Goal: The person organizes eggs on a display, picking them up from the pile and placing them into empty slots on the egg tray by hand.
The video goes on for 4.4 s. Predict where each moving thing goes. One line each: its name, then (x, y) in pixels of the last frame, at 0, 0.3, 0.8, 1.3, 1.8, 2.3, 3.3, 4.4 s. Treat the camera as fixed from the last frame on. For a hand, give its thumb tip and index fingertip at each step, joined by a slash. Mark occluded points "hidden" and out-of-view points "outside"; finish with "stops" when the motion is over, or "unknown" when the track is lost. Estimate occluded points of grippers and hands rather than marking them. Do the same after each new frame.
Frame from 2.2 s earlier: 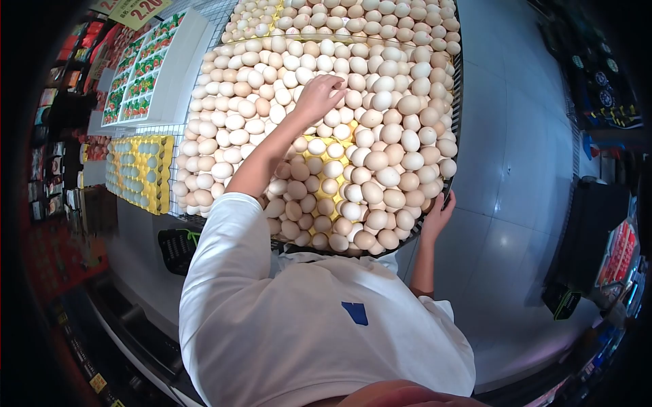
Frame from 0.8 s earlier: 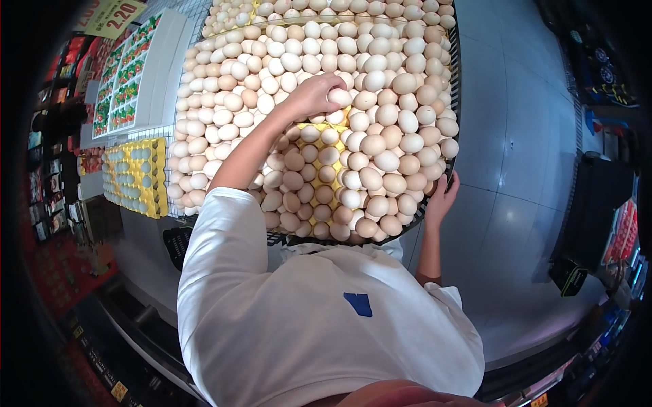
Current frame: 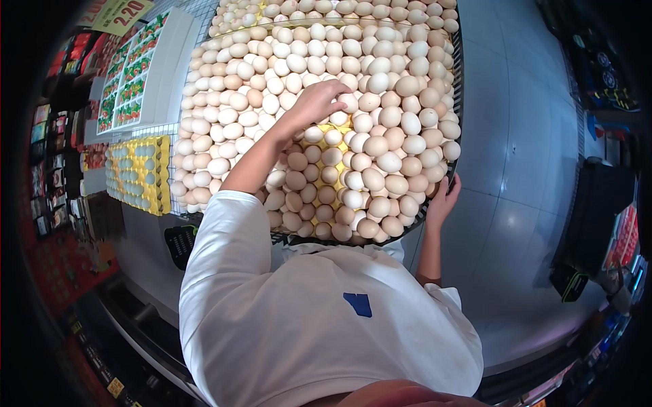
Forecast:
pale pinkish egg: (347, 103) (346, 104) (343, 118) stops
cream egg: hidden hidden hidden (252, 65) (330, 118) (341, 119) stops
left hand: (344, 106)/(348, 93) (344, 105)/(346, 92) (259, 67)/(253, 58) (255, 68)/(244, 59) (322, 106)/(335, 115) (339, 113)/(333, 113) (351, 123)/(334, 119) (344, 129)/(339, 115)

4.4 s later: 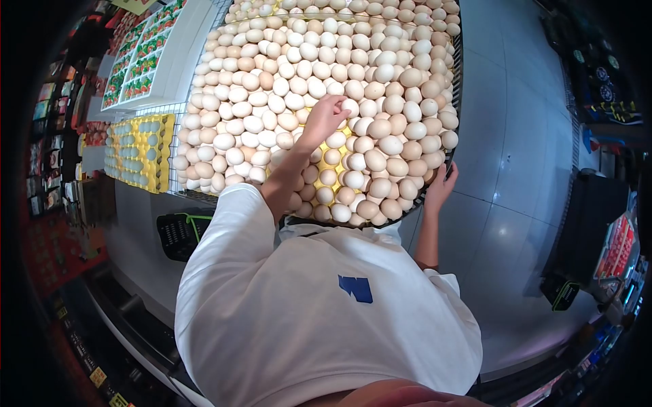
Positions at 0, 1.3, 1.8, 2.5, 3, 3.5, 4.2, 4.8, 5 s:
cream egg: (349, 107) (369, 102) (349, 101) (369, 107) (364, 126) stops
light beige egg: hidden hidden hidden hidden hidden hidden (268, 78) (345, 124) (346, 127)
left hand: (350, 112)/(346, 100) (373, 109)/(369, 96) (352, 102)/(346, 91) (369, 109)/(367, 98) (294, 109)/(295, 103) (268, 83)/(265, 76) (271, 82)/(261, 70) (345, 112)/(341, 127) (346, 114)/(339, 123)

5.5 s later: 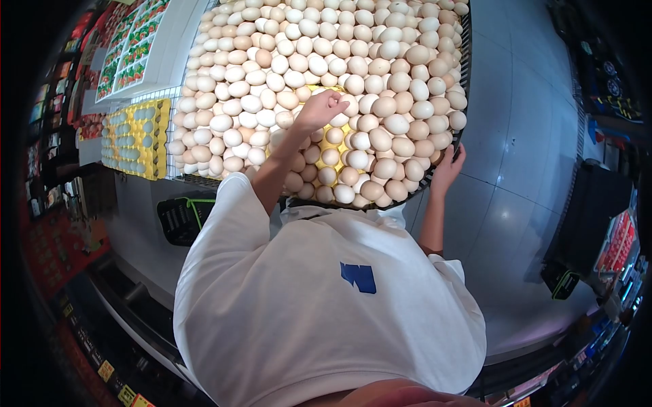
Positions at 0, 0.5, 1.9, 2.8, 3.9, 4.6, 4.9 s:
off-white egg: hidden hidden hidden (242, 111) (345, 124) (348, 129) (344, 130)
left hand: (347, 103)/(337, 100) (350, 108)/(338, 101) (348, 114)/(341, 96) (243, 117)/(242, 106) (346, 136)/(343, 117) (345, 140)/(344, 121) (339, 142)/(339, 122)

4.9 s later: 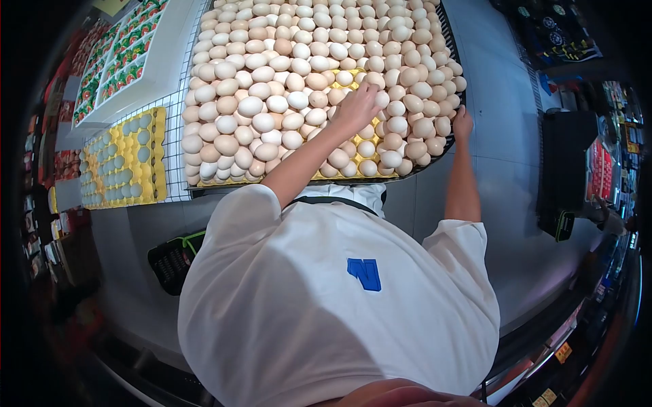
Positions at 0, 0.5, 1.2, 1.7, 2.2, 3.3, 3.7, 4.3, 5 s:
pale pinkish egg: hidden hidden (262, 86) (264, 83) (362, 104) (380, 117) stops
off-white egg: (277, 104) (277, 104) (277, 104) (277, 104) (277, 104) (277, 104) (280, 103) (332, 107) (378, 133)
left hand: (381, 109)/(377, 91) (265, 96)/(268, 85) (266, 92)/(258, 80) (272, 88)/(262, 72) (367, 111)/(361, 100) (379, 124)/(375, 110) (276, 109)/(272, 100) (335, 118)/(336, 98) (381, 144)/(379, 124)

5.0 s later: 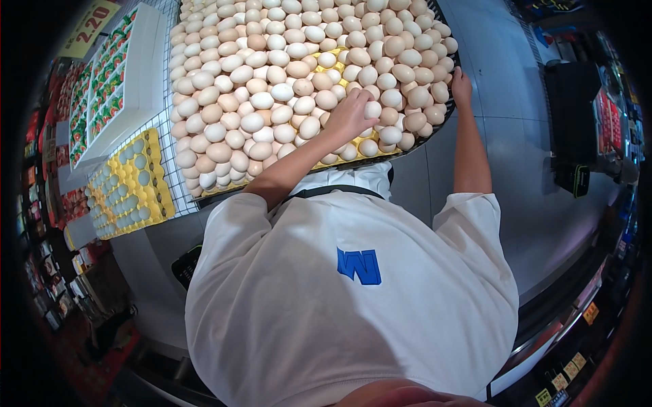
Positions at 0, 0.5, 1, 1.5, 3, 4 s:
left hand: (377, 122)/(370, 102) (372, 123)/(371, 103) (374, 123)/(364, 105) (360, 118)/(353, 100) (371, 120)/(367, 107) (260, 117)/(258, 112)

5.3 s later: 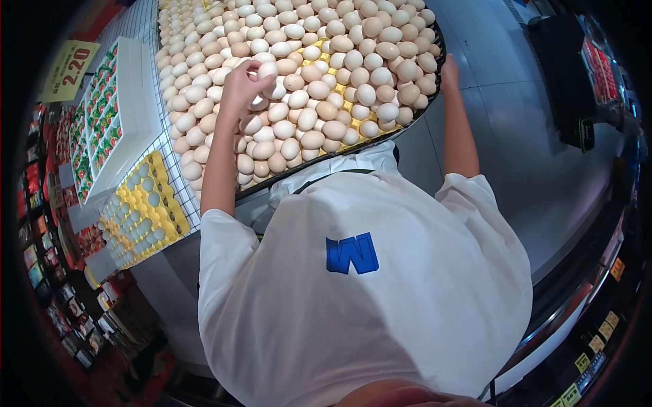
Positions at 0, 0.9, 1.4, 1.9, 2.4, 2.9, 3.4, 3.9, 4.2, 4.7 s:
pale pinkish egg: (267, 70) (368, 112) stops
cream egg: hidden hidden hidden hidden hidden hidden hidden hidden (213, 61) (228, 59)
left hand: (273, 78)/(260, 68) (372, 122)/(363, 107) (371, 122)/(363, 109) (375, 119)/(366, 109) (363, 114)/(361, 104) (294, 111)/(296, 104) (278, 117)/(277, 111) (235, 82)/(229, 74) (222, 79)/(222, 67) (232, 66)/(222, 55)
right hand: (450, 54)/(439, 56) (384, 123)/(393, 109) (385, 124)/(391, 106) (391, 123)/(397, 104) (421, 107)/(429, 95) (439, 94)/(440, 91) (438, 94)/(438, 90) (437, 94)/(438, 91) (438, 94)/(438, 92) (455, 60)/(445, 58)

